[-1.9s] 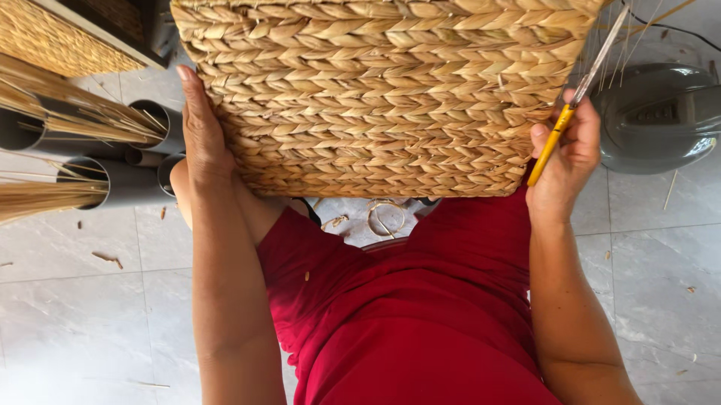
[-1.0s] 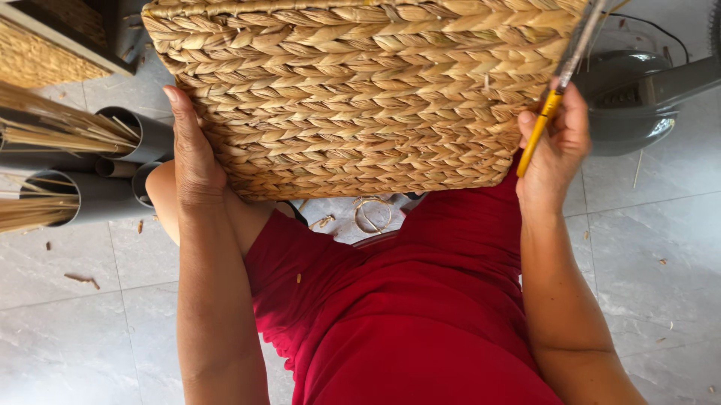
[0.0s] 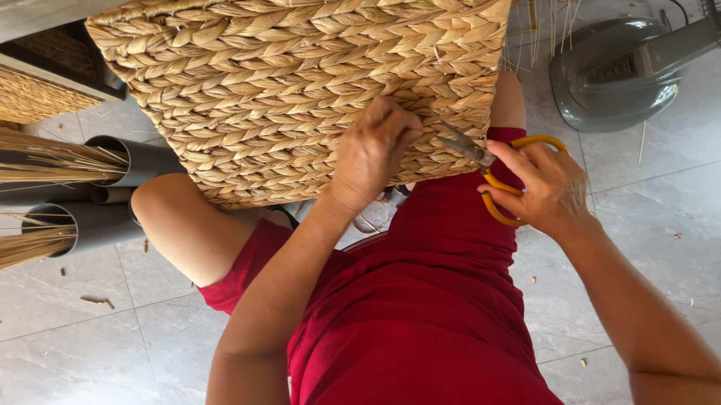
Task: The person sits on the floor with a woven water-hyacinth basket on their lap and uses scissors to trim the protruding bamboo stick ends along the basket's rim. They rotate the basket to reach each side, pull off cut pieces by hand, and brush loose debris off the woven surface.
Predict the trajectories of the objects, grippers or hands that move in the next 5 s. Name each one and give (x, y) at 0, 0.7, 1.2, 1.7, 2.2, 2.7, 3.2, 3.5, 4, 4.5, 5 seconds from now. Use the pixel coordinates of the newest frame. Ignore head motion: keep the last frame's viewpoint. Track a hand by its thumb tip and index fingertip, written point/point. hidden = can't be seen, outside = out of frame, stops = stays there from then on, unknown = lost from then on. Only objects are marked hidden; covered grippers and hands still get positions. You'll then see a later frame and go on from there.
woven water-hyacinth basket: (310, 96) (319, 93) (343, 96) (349, 81) (326, 82) (357, 73) (393, 64) (399, 58) (393, 63) (389, 63) (377, 70)
yellow-handled scissors: (487, 161) (461, 155) (557, 106) (527, 81) (508, 94) (528, 86) (564, 65) (569, 62) (562, 66) (548, 75) (567, 85)
left hand: (416, 132)/(411, 128) (419, 109)/(414, 106) (394, 221)/(401, 199) (466, 214)/(479, 178) (456, 53)/(434, 56) (414, 177)/(418, 164) (240, 123)/(211, 94) (259, 119)/(224, 96) (272, 124)/(211, 92) (244, 86)/(205, 63) (184, 71)/(163, 38)
right hand: (483, 189)/(490, 145) (463, 176)/(460, 136) (533, 126)/(551, 98) (504, 101)/(531, 68) (484, 109)/(514, 79) (505, 104)/(532, 74) (536, 85)/(561, 57) (541, 79)/(566, 53) (534, 82)/(558, 59) (523, 91)/(548, 68) (547, 101)/(567, 70)

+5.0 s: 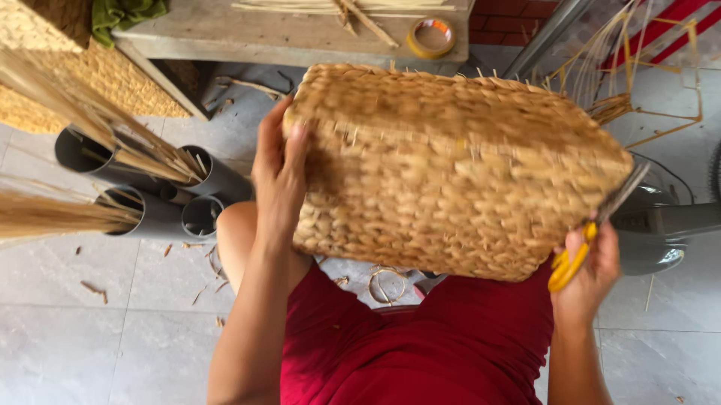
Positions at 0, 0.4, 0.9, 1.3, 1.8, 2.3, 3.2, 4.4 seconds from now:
woven water-hyacinth basket: (445, 171) (453, 155) (452, 208) (467, 222) (458, 195) (457, 196) (434, 202) (431, 200)
yellow-handled scissors: (593, 227) (566, 271) (575, 305) (638, 315) (481, 265) (450, 254) (507, 290) (467, 268)
left hand: (297, 127)/(289, 99) (257, 212)/(264, 190) (295, 259)/(293, 259) (303, 288)/(307, 297) (365, 237)/(362, 213) (382, 234)/(377, 226) (389, 224)/(390, 213) (391, 226)/(388, 226)
right hand: (573, 235)/(593, 215) (581, 256)/(592, 232) (571, 291)/(586, 254) (646, 306)/(648, 300) (482, 297)/(483, 245) (458, 291)/(449, 237) (502, 326)/(508, 269) (471, 302)/(476, 253)

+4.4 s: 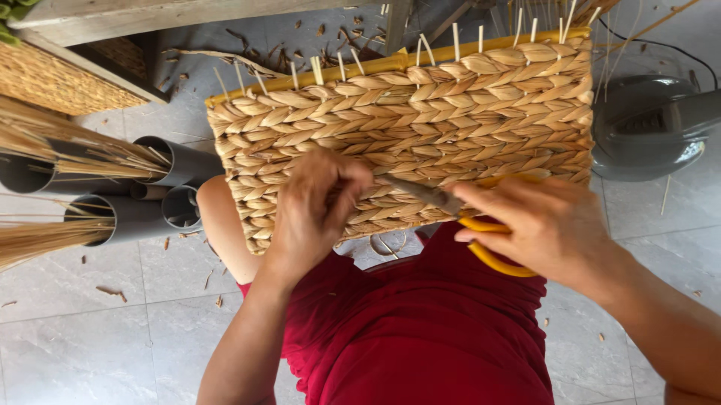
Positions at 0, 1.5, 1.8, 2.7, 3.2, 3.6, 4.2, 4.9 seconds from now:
woven water-hyacinth basket: (406, 141) (370, 145) (368, 146) (373, 143) (376, 141) (371, 145) (362, 151) (353, 145)
yellow-handled scissors: (454, 206) (507, 233) (503, 237) (516, 229) (475, 213) (487, 225) (562, 202) (543, 193)
left hand: (362, 179)/(357, 180) (440, 215)/(441, 213) (442, 210)/(444, 202) (437, 179)/(431, 178) (440, 185)/(429, 175) (414, 169)/(410, 166) (465, 173)/(470, 161) (493, 148)/(488, 144)
right hand: (464, 239)/(461, 189) (508, 260)/(509, 216) (507, 254)/(506, 219) (510, 261)/(522, 209) (478, 251)/(479, 200) (480, 255)/(490, 204) (544, 240)/(572, 185) (534, 227)/(555, 181)

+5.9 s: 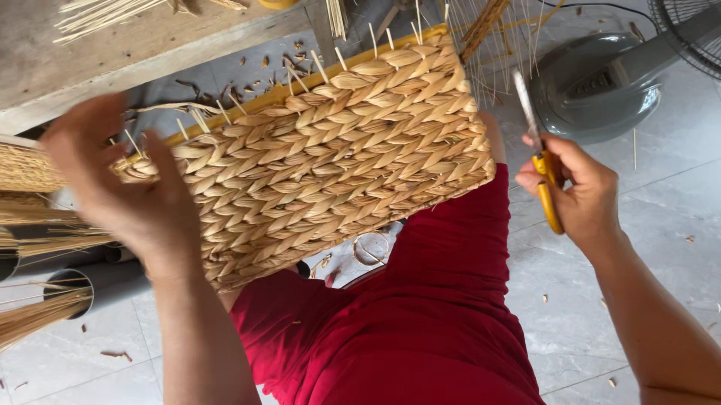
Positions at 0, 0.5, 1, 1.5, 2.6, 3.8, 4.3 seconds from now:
woven water-hyacinth basket: (315, 163) (336, 187) (330, 182) (333, 174) (320, 180) stops
yellow-handled scissors: (541, 158) (525, 173) (508, 200) (504, 190) (514, 186) (544, 107) (545, 110)
left hand: (153, 152)/(132, 117) (155, 250)/(148, 214) (171, 254)/(142, 229) (422, 198)/(394, 140) (326, 140)/(318, 113) (398, 186)/(407, 156) (401, 186)/(411, 155)
right hand: (519, 176)/(532, 137) (504, 185)/(519, 152) (487, 210)/(504, 177) (483, 198)/(502, 164) (492, 204)/(509, 164) (540, 162)/(549, 95) (543, 164)/(556, 102)

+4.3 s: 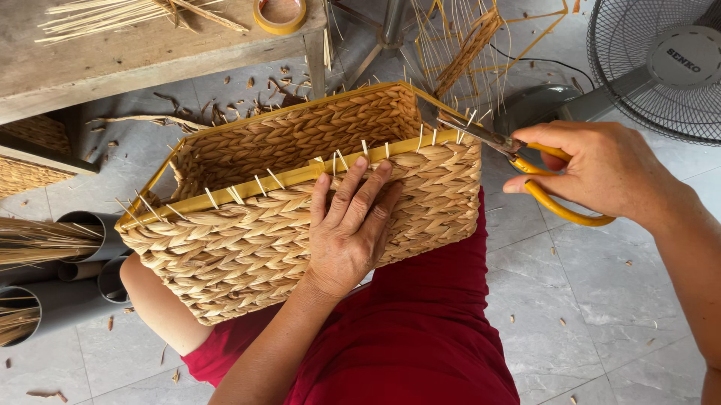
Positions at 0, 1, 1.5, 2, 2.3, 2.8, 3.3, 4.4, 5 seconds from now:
woven water-hyacinth basket: (310, 202) (315, 199) (317, 198) (318, 197) (323, 196) (323, 196) (328, 194) (340, 185) (344, 183)
yellow-handled scissors: (510, 147) (479, 141) (487, 140) (469, 138) (453, 133) (460, 137) (434, 128) (378, 161) (387, 145)
left hand: (385, 209)/(396, 181) (394, 205)/(405, 179) (395, 206)/(406, 180) (400, 213)/(414, 190) (405, 213)/(415, 188) (406, 214)/(416, 189) (400, 210)/(407, 180) (360, 214)/(355, 179) (275, 174)/(266, 175)
right hand: (510, 193)/(519, 141) (474, 193)/(482, 132) (481, 186)/(494, 142) (477, 193)/(474, 126) (470, 186)/(461, 119) (477, 180)/(466, 123) (449, 180)/(437, 113) (396, 207)/(371, 143) (400, 189)/(380, 132)

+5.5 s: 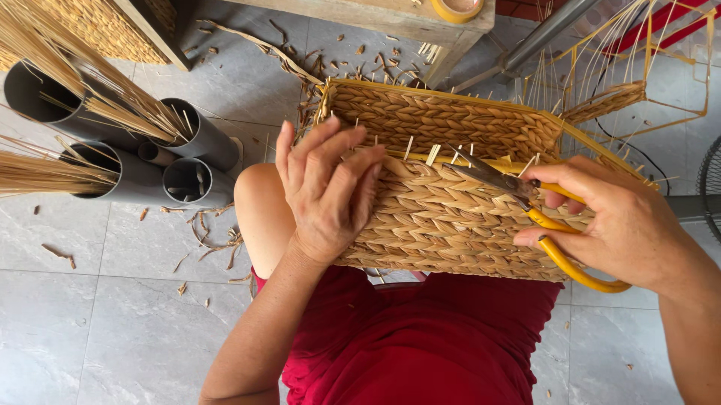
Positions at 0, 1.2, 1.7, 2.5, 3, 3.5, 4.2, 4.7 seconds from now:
yellow-handled scissors: (523, 191) (482, 159) (489, 165) (493, 157) (461, 155) (454, 158) (429, 138) (434, 147)
left hand: (378, 160)/(379, 144) (380, 167)/(382, 154) (382, 169)/(380, 152) (394, 178)/(398, 157) (365, 168)/(365, 152) (371, 173)/(373, 152) stops
right hand: (520, 244)/(525, 175) (478, 211)/(495, 153) (482, 213)/(494, 162) (480, 203)/(501, 164) (458, 221)/(483, 154) (445, 208)/(478, 163) (425, 197)/(449, 138) (424, 196)/(452, 150)

